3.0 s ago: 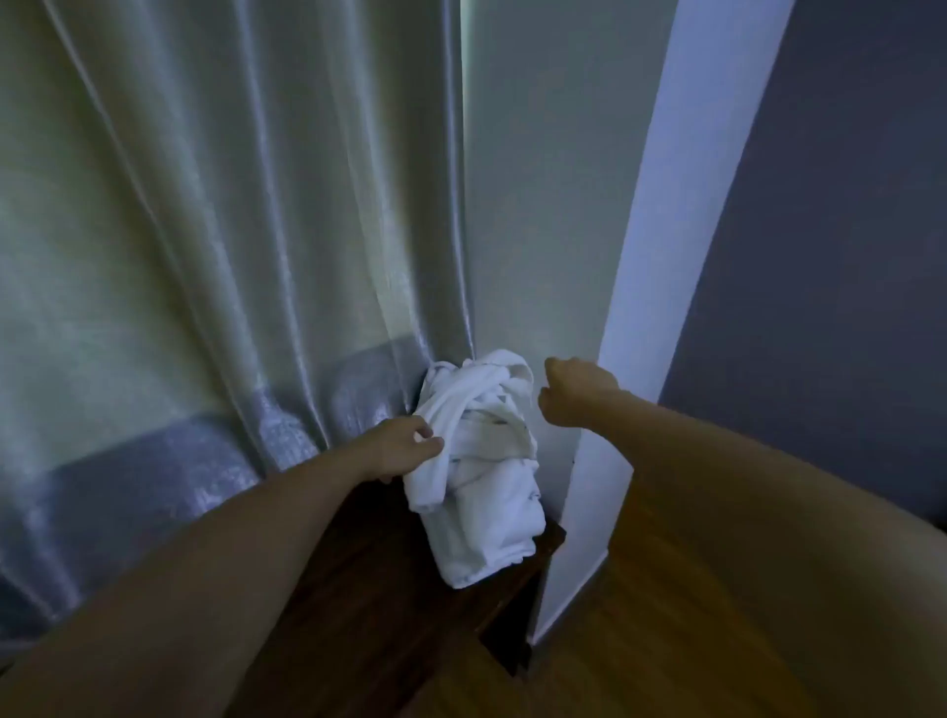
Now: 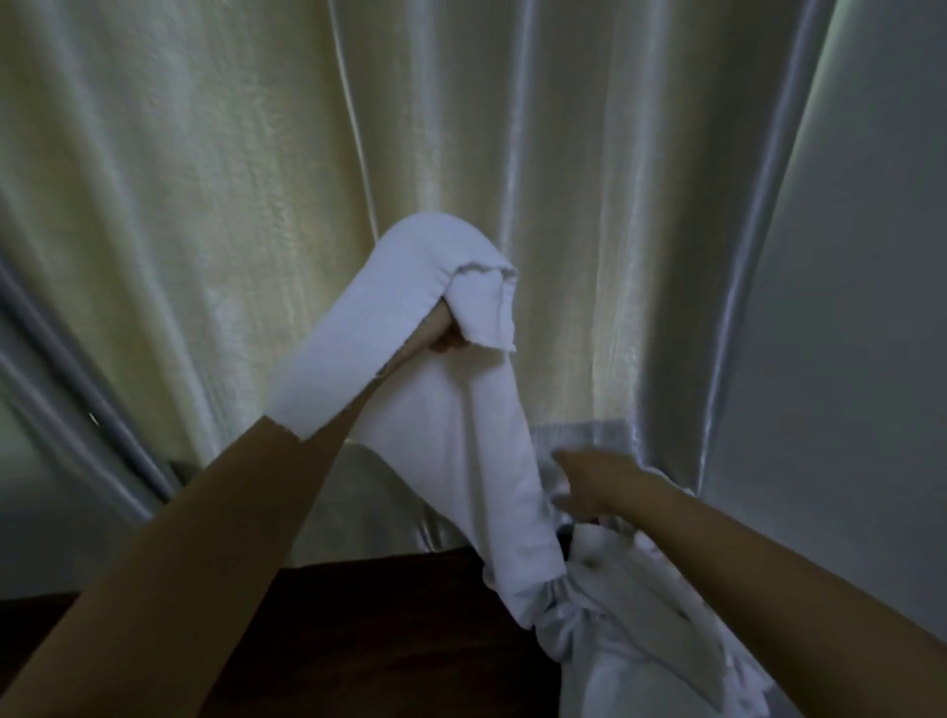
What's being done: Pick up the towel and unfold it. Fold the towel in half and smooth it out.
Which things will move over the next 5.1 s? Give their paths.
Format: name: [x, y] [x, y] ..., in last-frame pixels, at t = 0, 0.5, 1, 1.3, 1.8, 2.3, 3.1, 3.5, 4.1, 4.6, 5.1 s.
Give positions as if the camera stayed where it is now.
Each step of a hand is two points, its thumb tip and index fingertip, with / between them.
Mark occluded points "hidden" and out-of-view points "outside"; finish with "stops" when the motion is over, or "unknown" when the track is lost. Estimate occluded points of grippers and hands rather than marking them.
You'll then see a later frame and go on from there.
white towel with dark label: hidden [374, 419] [243, 428] [259, 498] [236, 475] [202, 448] [146, 525] outside outside outside outside
right hand: [548, 492]/[551, 455] [412, 296]/[425, 293] [320, 238]/[336, 248] [233, 252]/[276, 271] [395, 307]/[392, 305] [345, 270]/[345, 258] [354, 338]/[353, 372] [339, 490]/[343, 514] [387, 629]/[386, 647] [399, 641]/[395, 655] [403, 643]/[400, 672]

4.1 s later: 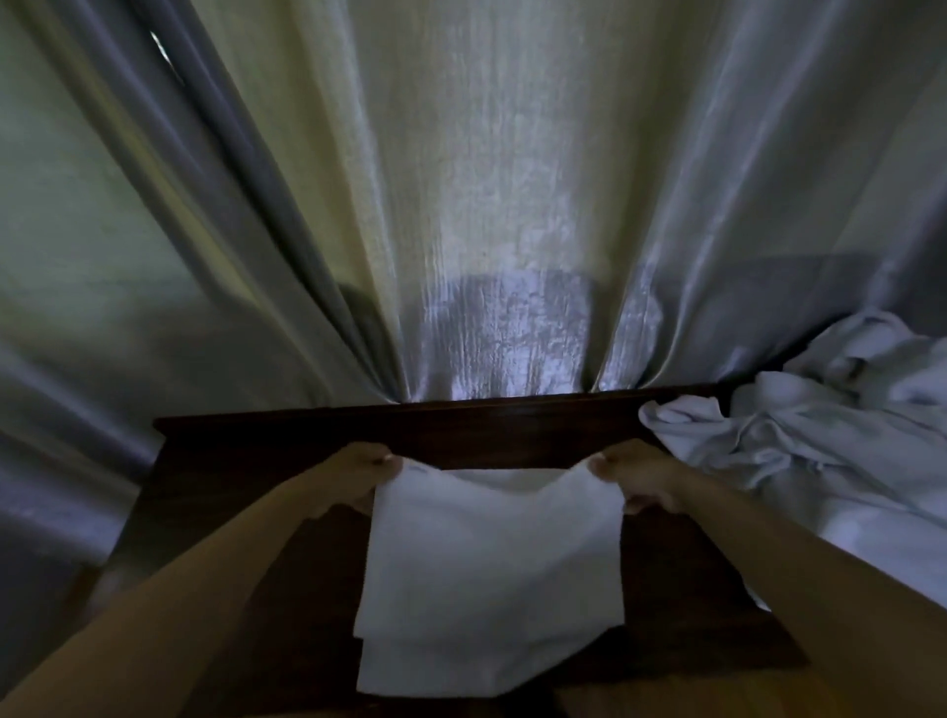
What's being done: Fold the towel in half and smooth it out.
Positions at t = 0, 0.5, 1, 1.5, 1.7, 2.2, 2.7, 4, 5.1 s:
white towel with dark label: [496, 570] [491, 559] [502, 564] [496, 562] [495, 561] [489, 558] [481, 440] [468, 403] [488, 440]
left hand: [398, 463]/[401, 476] [409, 477]/[409, 496] [421, 478]/[417, 496] [419, 476]/[412, 485] [416, 475]/[408, 487] [400, 476]/[400, 477] [339, 409]/[337, 403] [321, 402]/[318, 399] [444, 342]/[441, 337]
right hand: [592, 464]/[591, 480] [569, 471]/[576, 484] [574, 473]/[578, 497] [569, 461]/[571, 485] [571, 463]/[574, 477] [581, 476]/[585, 477] [629, 390]/[636, 393] [618, 385]/[612, 381] [501, 339]/[506, 340]

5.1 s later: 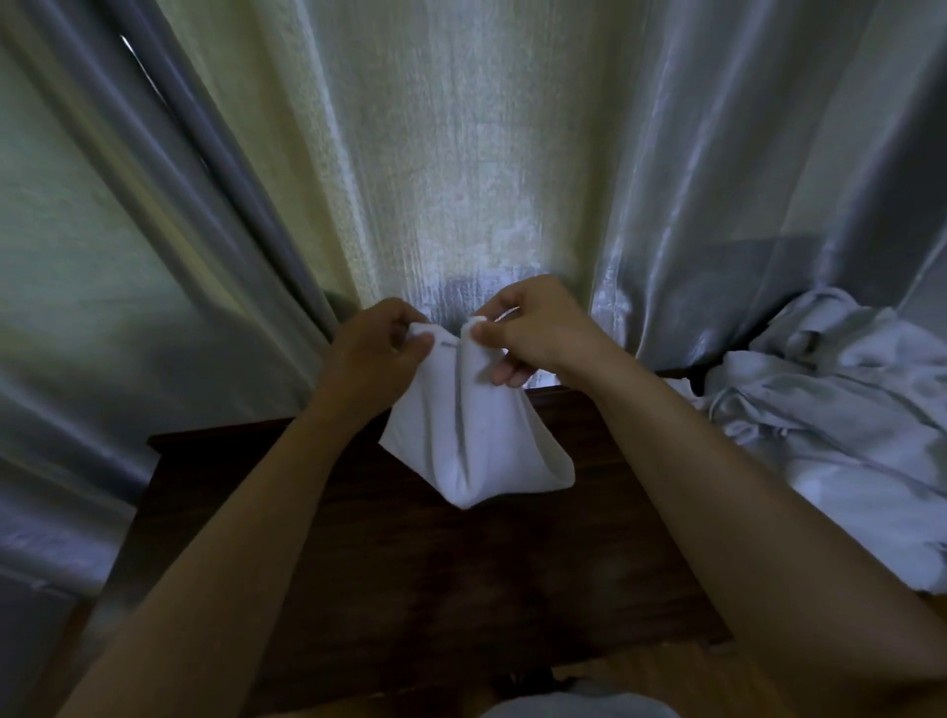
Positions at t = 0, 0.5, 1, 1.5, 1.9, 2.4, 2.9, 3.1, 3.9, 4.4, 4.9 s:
white towel with dark label: [471, 422] [455, 388] [468, 397] [482, 549] [482, 550] [485, 584] [489, 586] [492, 581] [429, 538] [326, 525] [323, 536]
left hand: [424, 333]/[421, 330] [306, 340]/[298, 343] [318, 395]/[312, 394] [335, 643]/[339, 640] [355, 514]/[355, 510] [369, 500]/[357, 495] [459, 547]/[441, 497] [432, 545]/[409, 493] [358, 550]/[344, 499] [236, 508]/[214, 461] [220, 506]/[203, 455]
right hand: [476, 326]/[481, 328] [597, 308]/[595, 304] [596, 354]/[593, 356] [607, 602]/[598, 600] [576, 487]/[571, 487] [563, 479]/[571, 473] [475, 549]/[477, 498] [518, 527]/[521, 483] [397, 552]/[406, 496] [279, 516]/[282, 467] [269, 507]/[271, 463]

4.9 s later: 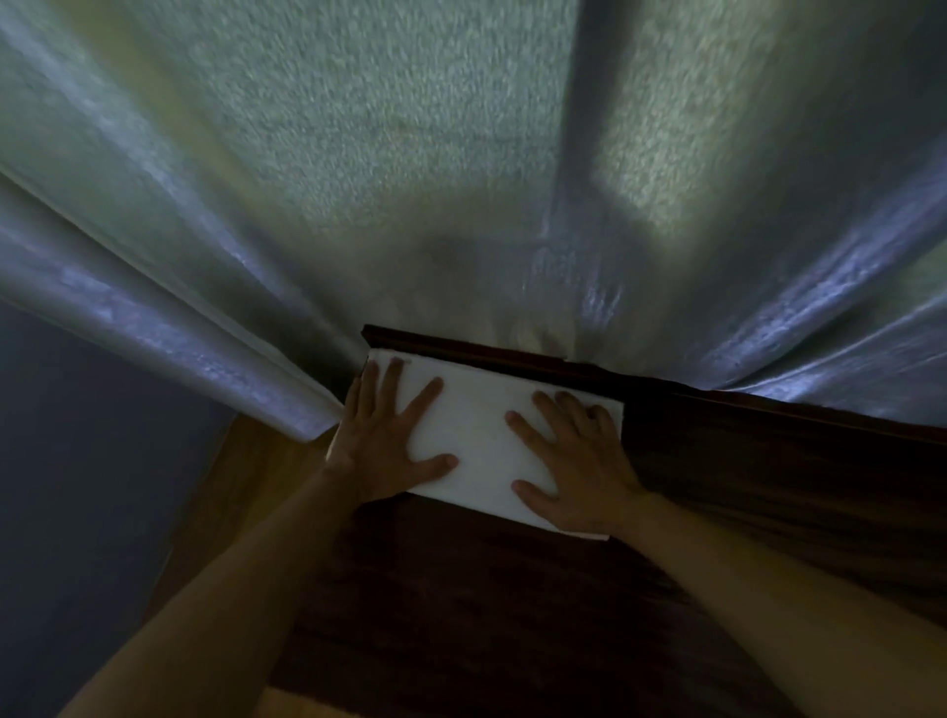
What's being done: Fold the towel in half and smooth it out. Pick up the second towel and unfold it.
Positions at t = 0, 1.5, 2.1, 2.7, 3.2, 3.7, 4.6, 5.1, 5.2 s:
white towel with dark label: [481, 441] [555, 503] stops
left hand: [452, 455]/[431, 374] outside outside outside unknown
right hand: [517, 481]/[516, 413] outside outside unknown

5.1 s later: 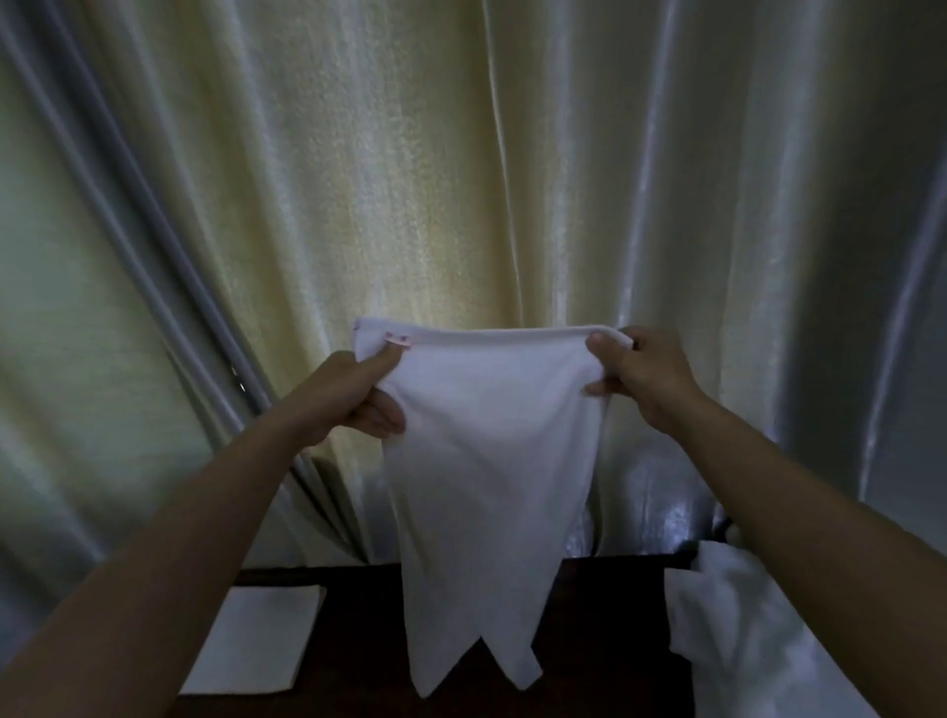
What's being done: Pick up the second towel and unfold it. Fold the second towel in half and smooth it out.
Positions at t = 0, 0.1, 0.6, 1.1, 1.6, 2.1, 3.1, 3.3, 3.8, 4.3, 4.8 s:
white towel with red label: [488, 474] [473, 462] [431, 456] [431, 458] [368, 497] outside outside outside outside outside [408, 630]
left hand: [402, 342]/[400, 403] [374, 337]/[346, 405] [308, 313]/[316, 342] [295, 268]/[304, 291] [227, 336]/[244, 355] [251, 586]/[258, 596] [382, 643]/[378, 650] [382, 639]/[382, 649] [397, 643]/[393, 647] [371, 640]/[366, 647] [316, 583]/[318, 577]
right hand: [590, 335]/[591, 352] [582, 317]/[586, 328] [568, 264]/[568, 276] [552, 226]/[557, 250] [560, 287]/[555, 312] [518, 555]/[529, 568] [525, 632]/[532, 637] [521, 632]/[524, 635] [519, 626]/[524, 629] [532, 628]/[534, 624] [541, 566]/[541, 555]

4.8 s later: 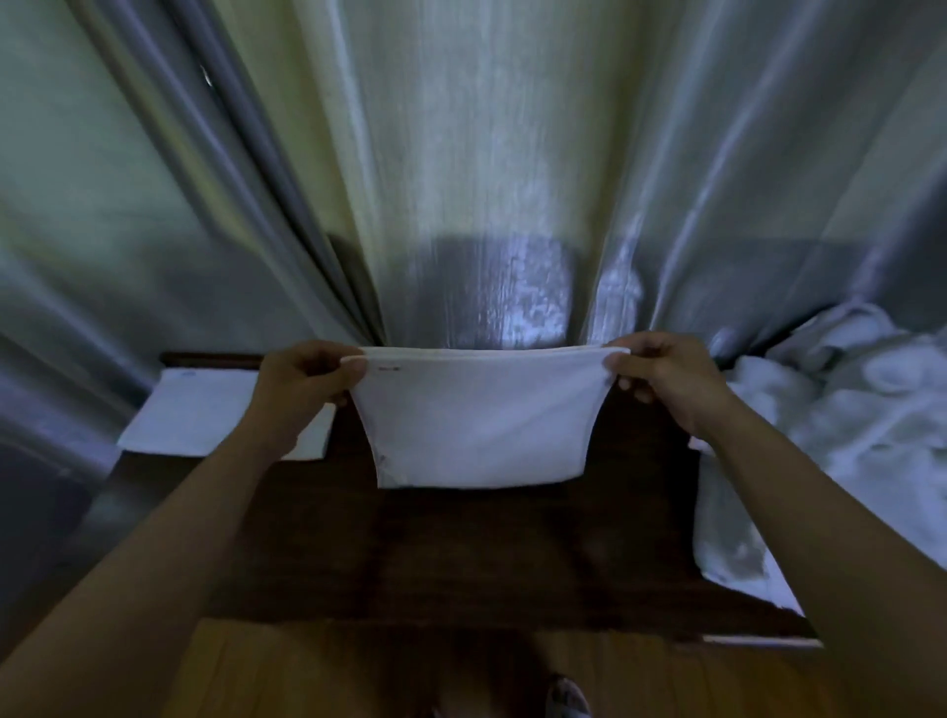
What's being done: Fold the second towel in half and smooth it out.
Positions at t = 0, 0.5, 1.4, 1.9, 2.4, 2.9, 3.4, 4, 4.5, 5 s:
white towel with red label: [481, 415] [474, 350] [467, 349] [493, 413] [458, 393] [460, 385] [432, 392] [424, 385] [407, 396] [428, 394]
left hand: [357, 364]/[359, 359] [315, 279]/[316, 261] [324, 252]/[320, 259] [476, 276]/[485, 262] [492, 299]/[501, 276] [455, 296]/[458, 290] [436, 306]/[443, 300] [412, 295]/[415, 290] [354, 279]/[366, 277] [392, 278]/[382, 285]
right hand: [608, 365]/[608, 354] [627, 288]/[632, 252] [602, 272]/[606, 269] [466, 279]/[490, 291] [491, 280]/[512, 274] [537, 287]/[525, 326] [470, 442]/[440, 425] [473, 478]/[473, 466] [535, 468]/[506, 457] [569, 403]/[556, 412]

